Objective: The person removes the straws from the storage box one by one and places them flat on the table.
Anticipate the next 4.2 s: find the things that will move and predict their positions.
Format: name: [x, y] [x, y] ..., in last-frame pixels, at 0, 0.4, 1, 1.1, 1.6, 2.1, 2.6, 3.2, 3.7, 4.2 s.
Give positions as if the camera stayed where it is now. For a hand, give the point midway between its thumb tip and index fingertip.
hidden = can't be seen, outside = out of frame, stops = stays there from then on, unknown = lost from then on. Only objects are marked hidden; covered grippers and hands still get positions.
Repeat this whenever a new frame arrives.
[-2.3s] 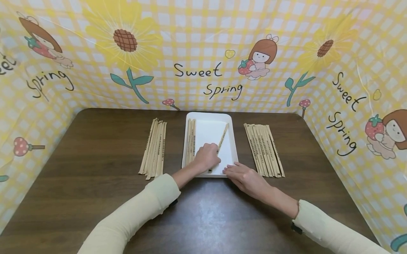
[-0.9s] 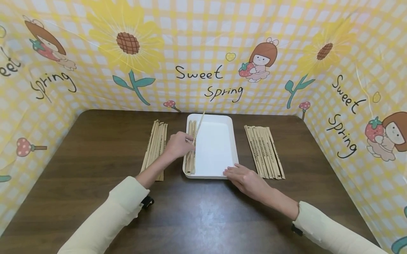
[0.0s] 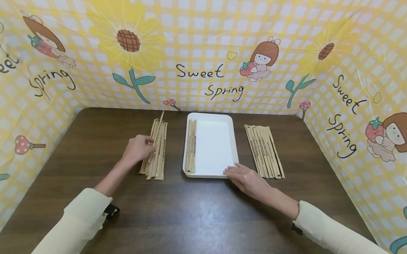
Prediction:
paper-wrapped straw: [155, 138] [146, 142] stops
left hand: [149, 143] [141, 146] [139, 150] [139, 150] [141, 147] [166, 139] [191, 140] [197, 143] [198, 142] [195, 146]

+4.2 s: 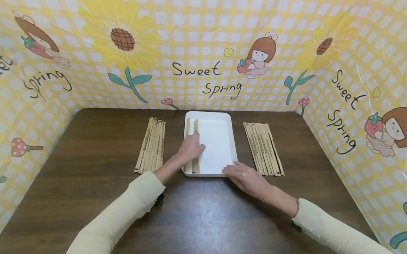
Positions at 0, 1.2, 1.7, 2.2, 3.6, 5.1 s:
paper-wrapped straw: [194, 146] [197, 147] [189, 139] [165, 138] [139, 147] [139, 147]
left hand: [193, 145] [190, 147] [184, 138] [160, 137] [135, 142] [196, 143]

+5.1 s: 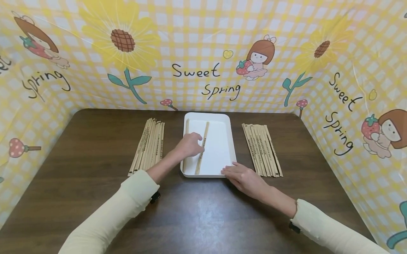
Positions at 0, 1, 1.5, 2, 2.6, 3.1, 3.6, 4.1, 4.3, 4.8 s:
paper-wrapped straw: [203, 147] [203, 148] [204, 148] [204, 148] [199, 145] [177, 138] [159, 141] [147, 143] stops
left hand: [195, 143] [195, 147] [196, 145] [197, 145] [195, 139] [173, 132] [156, 136] [141, 141] [138, 142] [143, 139]

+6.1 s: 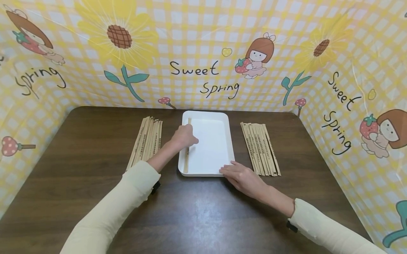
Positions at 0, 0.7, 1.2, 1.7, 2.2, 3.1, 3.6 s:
paper-wrapped straw: [188, 145] [192, 145] [195, 146] [195, 144] [184, 138] [152, 144] [151, 147]
left hand: [188, 139] [190, 141] [191, 141] [189, 137] [179, 133] [149, 139] [145, 142]

